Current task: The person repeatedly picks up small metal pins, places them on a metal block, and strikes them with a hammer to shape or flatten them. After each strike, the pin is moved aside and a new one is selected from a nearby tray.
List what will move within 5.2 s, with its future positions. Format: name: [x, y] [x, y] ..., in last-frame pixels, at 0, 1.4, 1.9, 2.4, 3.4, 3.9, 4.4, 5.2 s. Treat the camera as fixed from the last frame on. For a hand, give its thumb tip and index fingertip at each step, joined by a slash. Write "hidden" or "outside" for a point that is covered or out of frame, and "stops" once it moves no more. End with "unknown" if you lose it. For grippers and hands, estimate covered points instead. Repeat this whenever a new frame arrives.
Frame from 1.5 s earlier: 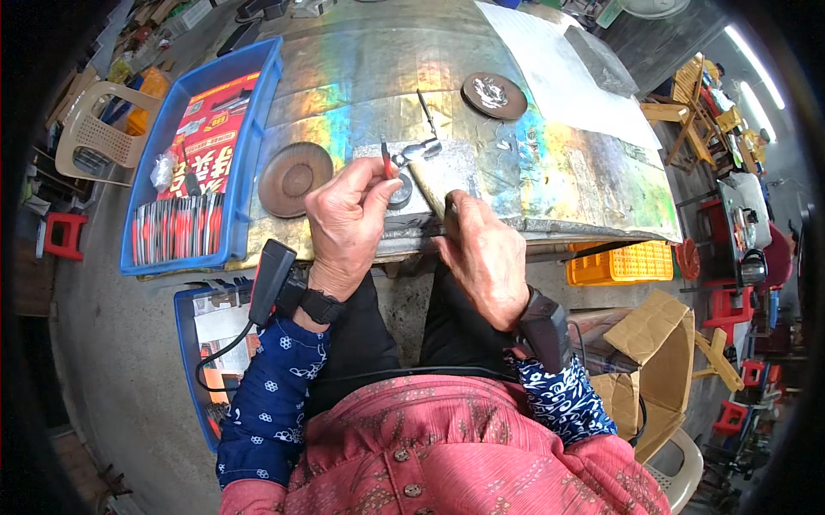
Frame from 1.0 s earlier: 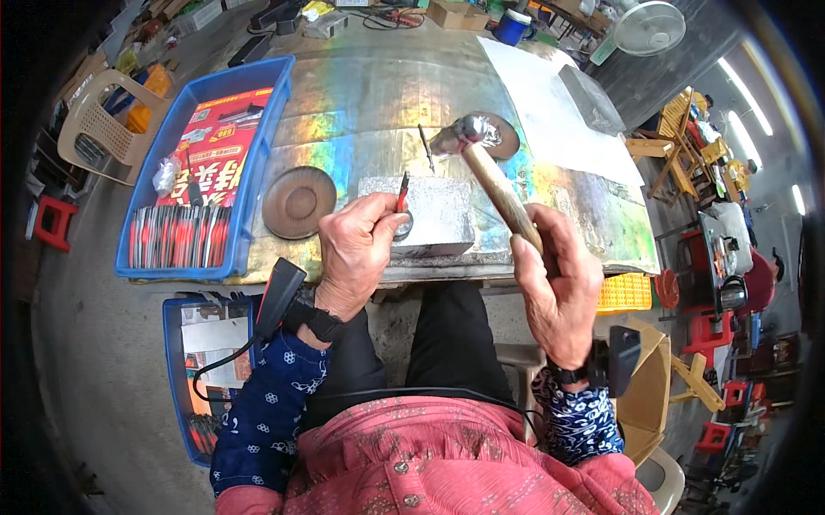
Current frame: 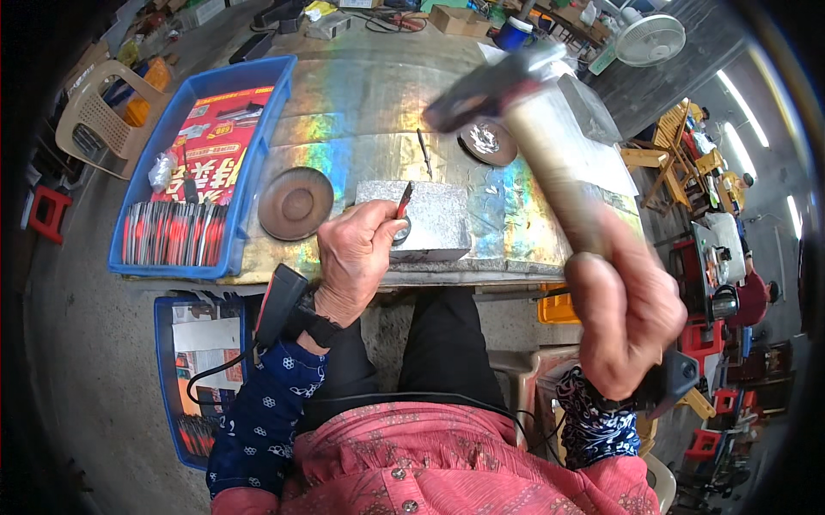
ball-peen hammer with wooden handle: [541, 148] [441, 222] [439, 224] [451, 231] stops
red and black flat metal pin: [404, 205] [311, 193] [295, 205] stops
red and black flat metal pin: hidden hidden hidden hidden [198, 194] [341, 207] [351, 203] [360, 242]
left hand: [397, 220]/[394, 207] [293, 209]/[293, 208] [192, 205]/[198, 192] [198, 217]/[199, 198] [195, 197]/[194, 194] [346, 210]/[348, 204] [364, 225]/[357, 216] [373, 252]/[380, 234]
right hand: [576, 260]/[580, 204] [463, 264]/[472, 231] [461, 258]/[476, 227] [471, 253]/[484, 225] [515, 232]/[516, 227] [514, 227]/[519, 228] [507, 241]/[517, 238] [435, 290]/[432, 278]

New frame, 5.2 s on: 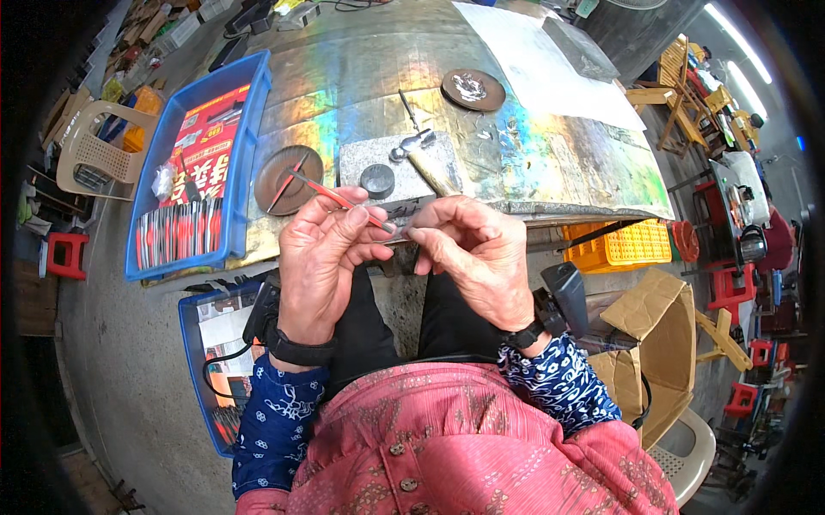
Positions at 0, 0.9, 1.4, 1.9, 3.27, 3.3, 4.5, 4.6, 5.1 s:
ball-peen hammer with wooden handle: [428, 169] [428, 169] [428, 169] [429, 173] [474, 125] [464, 131] [440, 133] [443, 132] [457, 160]
red and black flat metal pin: [340, 200] [341, 214] [327, 187] [341, 151] [379, 159] [379, 160] [382, 162] [382, 159] [296, 178]
left hand: [353, 207]/[361, 189] [356, 222]/[364, 206] [343, 192]/[351, 182] [364, 165]/[364, 157] [378, 173]/[378, 163] [379, 173]/[378, 163] [381, 177]/[378, 166] [381, 175]/[377, 163] [297, 194]/[287, 170]
right hand: [420, 234]/[416, 223] [404, 239]/[411, 241] [415, 219]/[422, 214] [451, 222]/[458, 179] [499, 187]/[507, 151] [500, 192]/[507, 155] [483, 182]/[478, 152] [493, 182]/[486, 151] [483, 196]/[485, 167]

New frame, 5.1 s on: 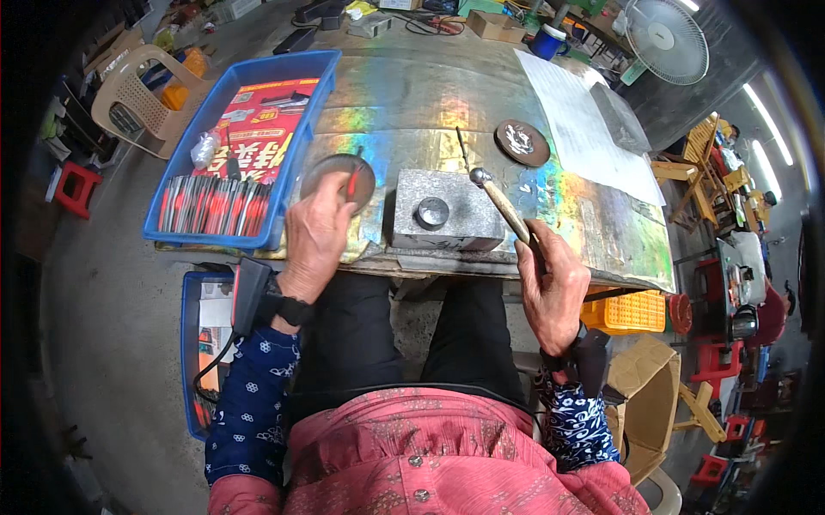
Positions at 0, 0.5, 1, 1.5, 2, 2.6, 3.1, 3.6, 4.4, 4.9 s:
ball-peen hammer with wooden handle: [504, 209] [477, 212] [474, 213] [474, 210] [489, 221] stops
red and black flat metal pin: hidden hidden hidden hidden hidden [233, 169] [366, 177] [392, 177] [389, 211] [397, 231]
left hand: [348, 202]/[345, 176] [331, 197]/[331, 199] [253, 180]/[258, 178] [245, 198]/[253, 176] [232, 198]/[236, 171] [232, 179]/[229, 169] [360, 170]/[361, 157] [401, 195]/[398, 182] [405, 222]/[411, 211] [405, 240]/[416, 230]
right hand: [524, 247]/[532, 222] [494, 256]/[503, 221] [490, 250]/[503, 222] [490, 252]/[504, 221] [504, 247]/[515, 229] [551, 230]/[551, 227] [543, 225]/[546, 221] [546, 229]/[549, 224] [478, 268]/[469, 252] [457, 279]/[458, 262]

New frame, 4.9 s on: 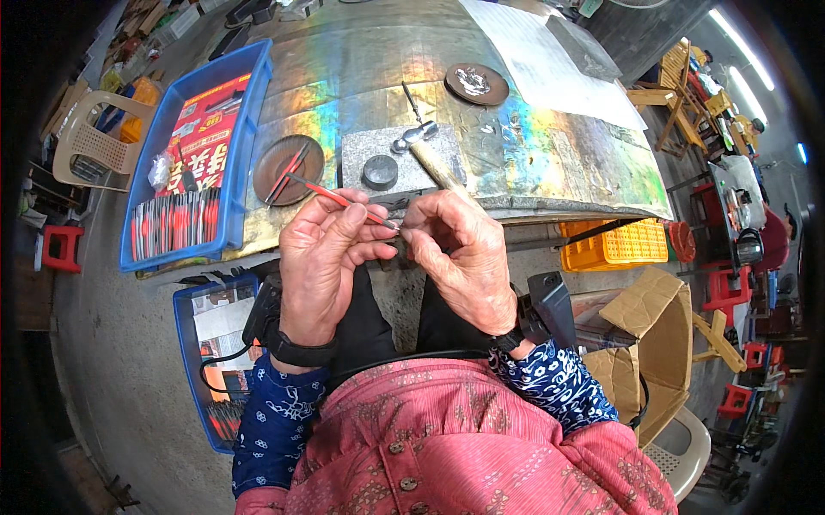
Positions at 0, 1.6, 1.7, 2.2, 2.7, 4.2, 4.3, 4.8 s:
ball-peen hammer with wooden handle: [432, 164] [432, 164] [432, 164] [432, 164] [432, 158] [430, 119] [439, 114] [454, 153]
red and black flat metal pin: [340, 200] [338, 145] [340, 144] [342, 142] [372, 150] [384, 149] [377, 147] [340, 137]
left hand: [351, 207]/[362, 194] [358, 156]/[361, 150] [361, 156]/[365, 150] [363, 155]/[367, 150] [379, 167]/[375, 158] [383, 163]/[380, 152] unknown
right hand: [416, 237]/[411, 218] [436, 206]/[442, 200] [437, 205]/[444, 200] [448, 208]/[455, 198] [470, 208]/[471, 171] [495, 182]/[489, 143] [501, 180]/[497, 145] [493, 191]/[495, 163]

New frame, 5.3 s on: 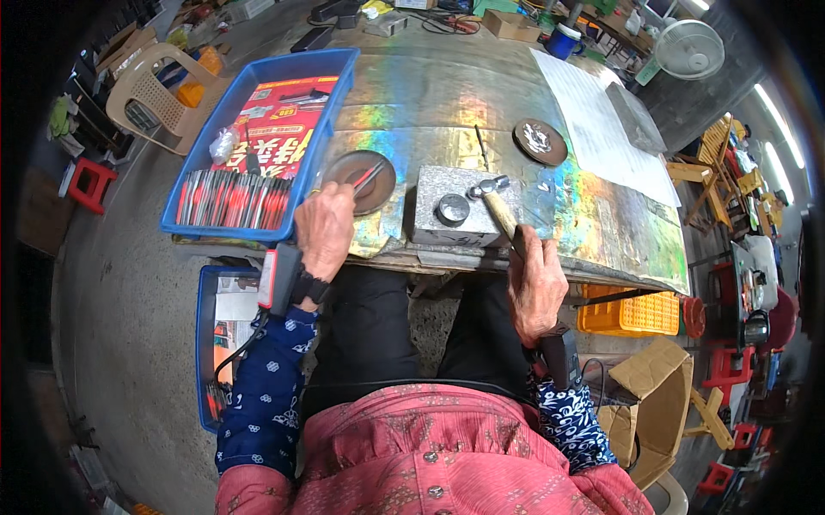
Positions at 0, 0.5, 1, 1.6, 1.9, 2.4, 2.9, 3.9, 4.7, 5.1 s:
red and black flat metal pin: hidden hidden hidden hidden hidden [305, 170] [416, 183] [416, 193] [425, 225] [423, 226]
left hand: [349, 199]/[344, 199] [329, 187]/[332, 182] [264, 195]/[267, 170] [249, 192]/[253, 170] [251, 202]/[243, 198] [307, 164]/[307, 159] [419, 182]/[419, 175] [433, 208]/[435, 199] [433, 234]/[441, 222] [440, 239]/[443, 225]
right hand: [518, 262]/[525, 224] [512, 260]/[523, 226] [516, 253]/[527, 226] [534, 244]/[542, 230] [562, 235]/[563, 228] [555, 231]/[554, 227] [550, 228]/[553, 223] [535, 251]/[536, 241] [481, 276]/[483, 264] [476, 273]/[482, 264]

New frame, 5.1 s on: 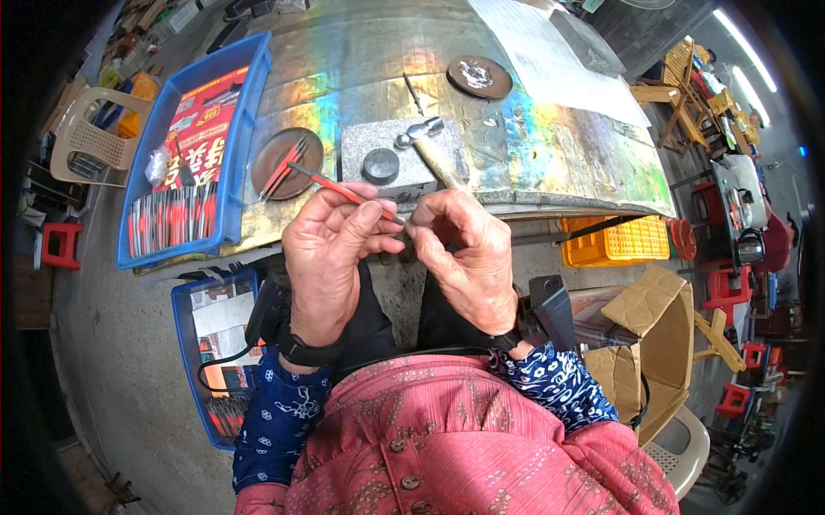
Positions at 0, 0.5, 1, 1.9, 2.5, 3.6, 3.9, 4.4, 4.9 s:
ball-peen hammer with wooden handle: [433, 158] [433, 158] [433, 158] [431, 155] [475, 112] [452, 46] [431, 111] [457, 144] [439, 157]
red and black flat metal pin: [346, 193] [346, 196] [322, 149] [350, 136] [380, 144] [386, 144] [385, 145] [295, 147] [290, 160]
left hand: [366, 203]/[369, 187] [364, 207]/[370, 194] [349, 160]/[352, 150] [370, 152]/[371, 146] [382, 157]/[378, 149] [385, 157]/[382, 145] [384, 157]/[381, 146] [304, 172]/[288, 141] [286, 187]/[281, 188]
right hand: [418, 231]/[421, 220] [409, 230]/[415, 224] [436, 206]/[446, 188] [457, 211]/[462, 169] [507, 179]/[515, 144] [512, 153]/[508, 94] [502, 176]/[499, 137] [492, 184]/[497, 154] [473, 206]/[472, 166]

